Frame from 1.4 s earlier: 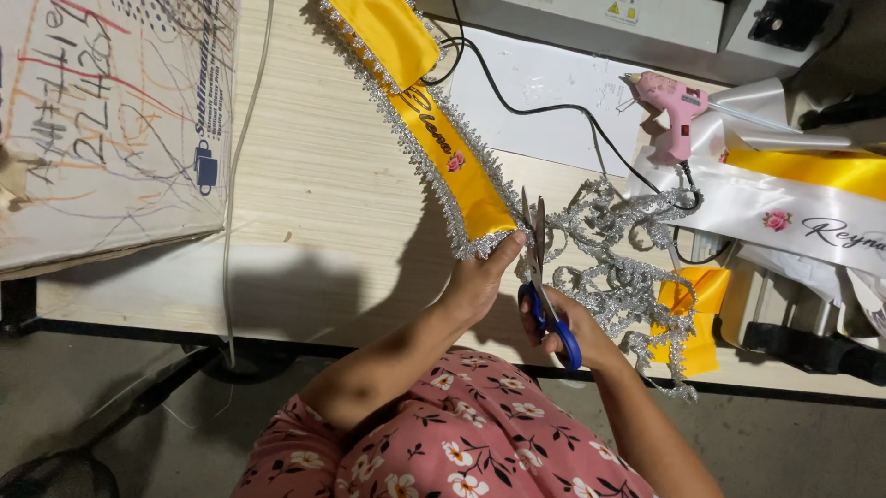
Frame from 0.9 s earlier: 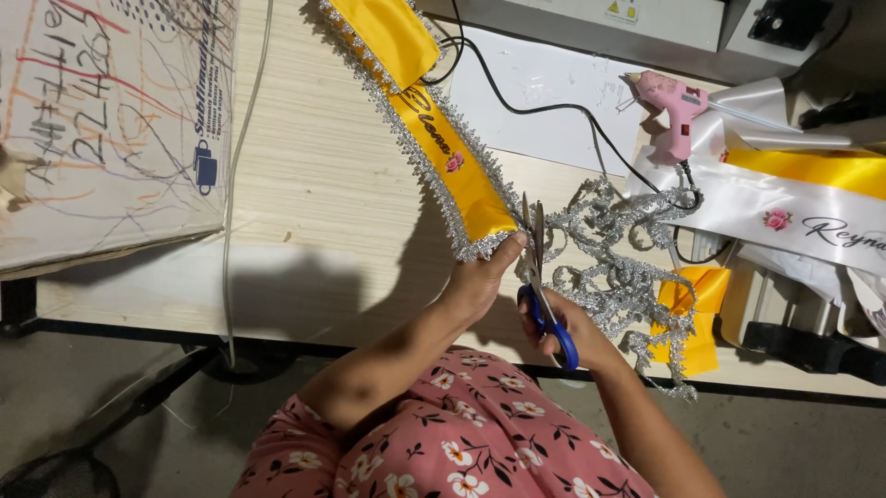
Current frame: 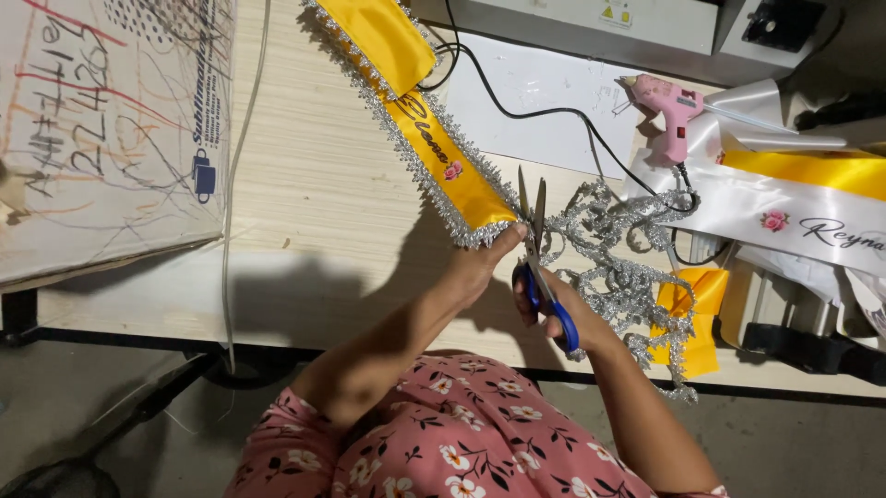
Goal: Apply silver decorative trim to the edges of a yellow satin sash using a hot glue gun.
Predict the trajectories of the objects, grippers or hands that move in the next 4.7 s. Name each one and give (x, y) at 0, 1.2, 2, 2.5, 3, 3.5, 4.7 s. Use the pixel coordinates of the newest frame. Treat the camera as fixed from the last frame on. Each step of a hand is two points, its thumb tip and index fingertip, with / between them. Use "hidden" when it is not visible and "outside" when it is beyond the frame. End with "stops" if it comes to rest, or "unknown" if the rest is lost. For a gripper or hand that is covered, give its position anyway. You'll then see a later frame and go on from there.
yellow satin sash with silver edging: (413, 116) (418, 108) (426, 109) (423, 114) (413, 112) (415, 115) (413, 137)
blue-handled scissors: (536, 271) (647, 269) (667, 298) stops
left hand: (519, 230)/(518, 223) (511, 223)/(505, 208) (507, 268)/(504, 258) (502, 262)/(503, 261) (499, 259)/(502, 257) (510, 266)/(509, 259) (392, 155)/(392, 150)
right hand: (554, 330)/(519, 293) (634, 309)/(664, 284) (541, 235)/(538, 242) (543, 234)/(538, 243) (529, 240)/(521, 248) (520, 249)/(517, 248) (652, 219)/(648, 223)

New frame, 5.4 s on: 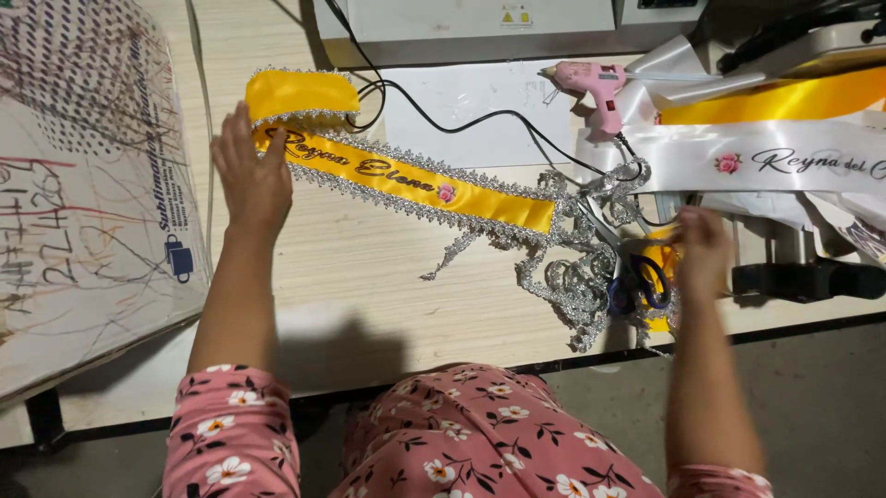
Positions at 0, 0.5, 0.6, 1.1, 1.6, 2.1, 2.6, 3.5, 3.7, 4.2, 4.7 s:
yellow satin sash with silver edging: (352, 162) (372, 185) (384, 195) (387, 192) (379, 193) (381, 203) (384, 201) (398, 195) (398, 195) (411, 195) (410, 192)
left hand: (281, 155)/(282, 134) (221, 196)/(204, 180) (224, 223)/(220, 213) (407, 226)/(416, 215) (491, 216)/(506, 199) (461, 208)/(456, 179) (495, 232)/(492, 193) (321, 244)/(324, 241) (291, 243)/(292, 235) (283, 243)/(289, 237) (240, 275)/(261, 280)
right hand: (684, 218)/(685, 213) (581, 204)/(585, 201) (590, 199)/(597, 191) (583, 197)/(579, 188) (548, 208)/(537, 198) (514, 215)/(510, 212) (523, 206)/(514, 199) (653, 182)/(650, 181) (626, 195)/(625, 195) (629, 191)/(633, 188) (687, 175)/(690, 175)

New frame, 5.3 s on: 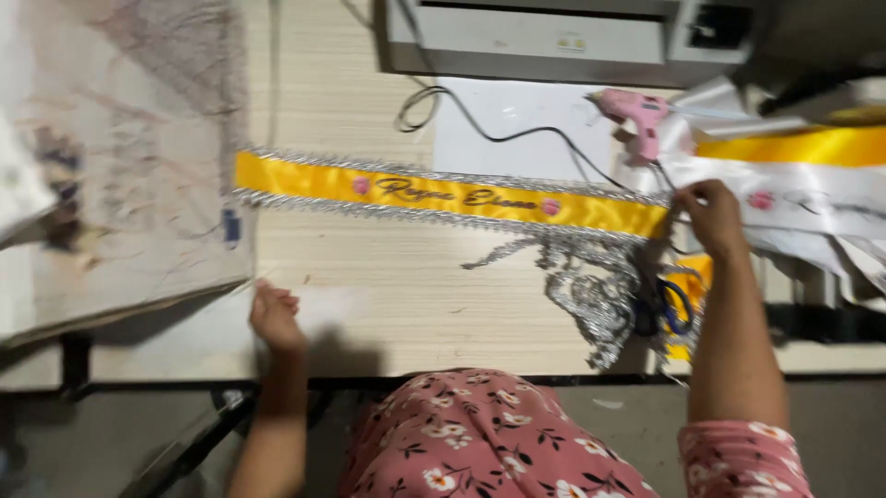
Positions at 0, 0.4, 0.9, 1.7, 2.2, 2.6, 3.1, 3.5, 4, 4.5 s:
yellow satin sash with silver edging: (455, 196) (462, 199) (462, 209) (459, 233) (383, 179) (407, 75) (337, 216) (348, 215) (376, 204) (378, 197)
left hand: (266, 286)/(281, 287) (278, 247)/(291, 239) (262, 230)/(270, 225) (293, 209)/(305, 207) (182, 173)/(214, 161) (366, 169)/(358, 157) (268, 205)/(263, 205) (344, 211)/(341, 207) (301, 281)/(306, 274) (233, 183)/(239, 177)
right hand: (681, 194)/(682, 193) (692, 188)/(693, 187) (766, 209)/(748, 230) (365, 188)/(327, 89) unknown

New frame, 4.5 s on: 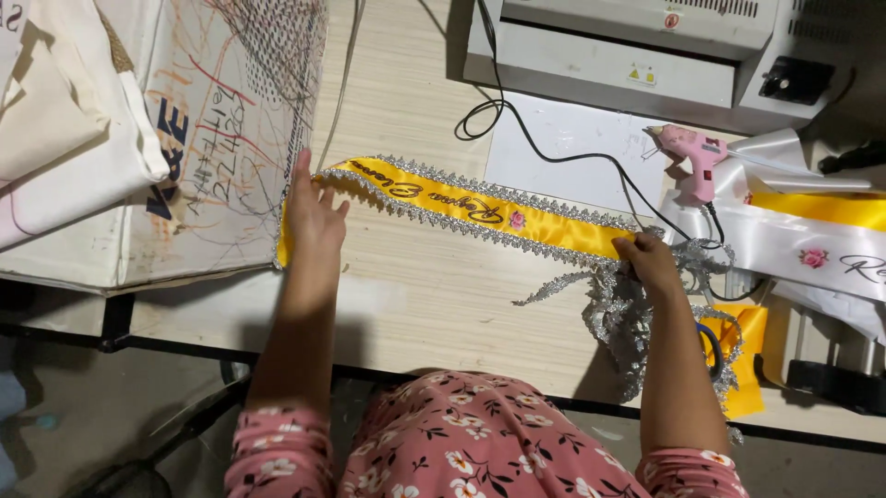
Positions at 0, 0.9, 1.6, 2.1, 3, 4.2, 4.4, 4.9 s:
yellow satin sash with silver edging: (429, 194) (378, 207) (367, 197) (354, 215) stops
loose silver decorative trim: (623, 313) (623, 313) (685, 307) (683, 299) (682, 309) (676, 301) (674, 302) (668, 307)
left hand: (300, 159)/(302, 154) (313, 188)/(312, 169) (410, 225)/(413, 219) (399, 234)/(399, 225) (551, 251)/(539, 257) (530, 292)/(531, 270) (504, 279)/(505, 273) (499, 279)/(509, 273)
right hand: (618, 238)/(621, 252) (564, 216)/(568, 219) (548, 286)/(540, 263) (609, 266)/(604, 268) (581, 253)/(567, 265) (625, 270)/(620, 296) (616, 290)/(617, 280) (588, 269)/(587, 259)

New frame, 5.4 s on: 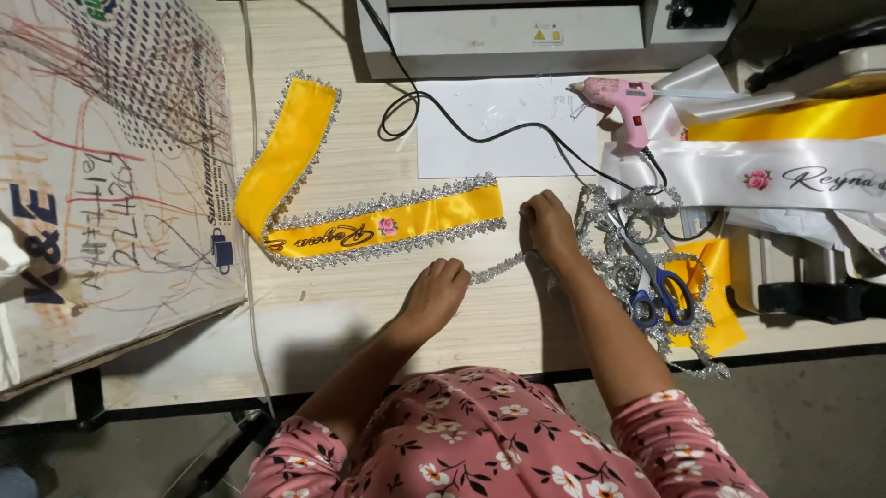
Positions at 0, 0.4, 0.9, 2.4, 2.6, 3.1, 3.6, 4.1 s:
left hand: (462, 287)/(464, 279) (483, 287)/(481, 263) (513, 191)/(516, 179) (486, 259)/(480, 257) (469, 268)/(469, 262) (465, 230)/(466, 237) (462, 170)/(463, 176) (543, 208)/(525, 210)
right hand: (526, 212)/(524, 207) (581, 247)/(588, 259) (537, 208)/(536, 179) (507, 249)/(500, 245) (528, 235)/(522, 257) (501, 258)/(490, 248) (611, 258)/(603, 232) (544, 220)/(539, 207)

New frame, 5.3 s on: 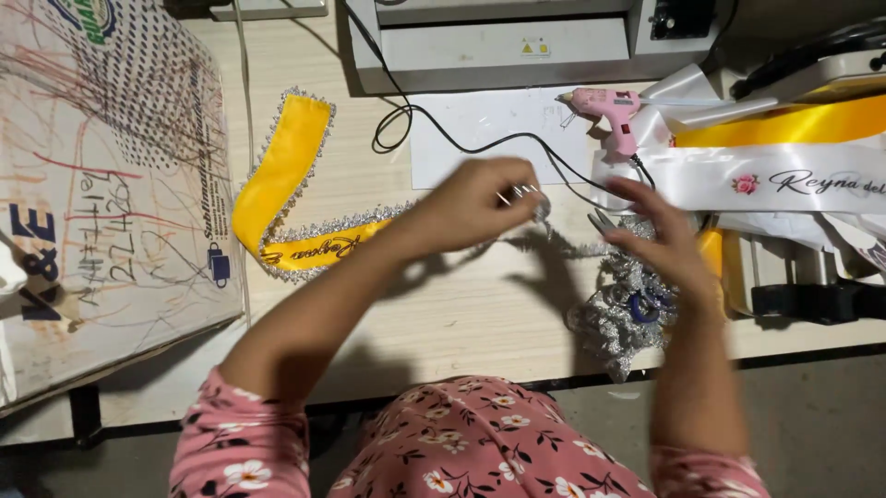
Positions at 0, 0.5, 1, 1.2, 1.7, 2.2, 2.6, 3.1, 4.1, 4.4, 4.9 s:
loose silver decorative trim: (615, 286) (607, 283) (643, 280) (650, 277) (651, 276) (602, 300) stops
pink hot glue gun: (612, 111) (612, 111) (612, 111) (612, 111) (612, 111) (609, 122) (593, 128) (583, 136) (529, 184) stops
left hand: (537, 203)/(531, 204) (436, 163)/(440, 169) (490, 249)/(484, 249) (496, 244)/(488, 233) (502, 248)/(506, 237) (475, 320)/(476, 317) (471, 309)/(485, 302) (480, 271)/(478, 258) (484, 244)/(481, 213) stops
right hand: (604, 236)/(611, 180) (563, 200)/(559, 205) (516, 155)/(517, 161) (491, 153)/(497, 158) (491, 168)/(492, 172) (603, 136)/(624, 141) (587, 151)/(608, 152) (597, 159)/(604, 145) (539, 202)/(545, 198) (537, 201)/(545, 195) (533, 207)/(552, 201)

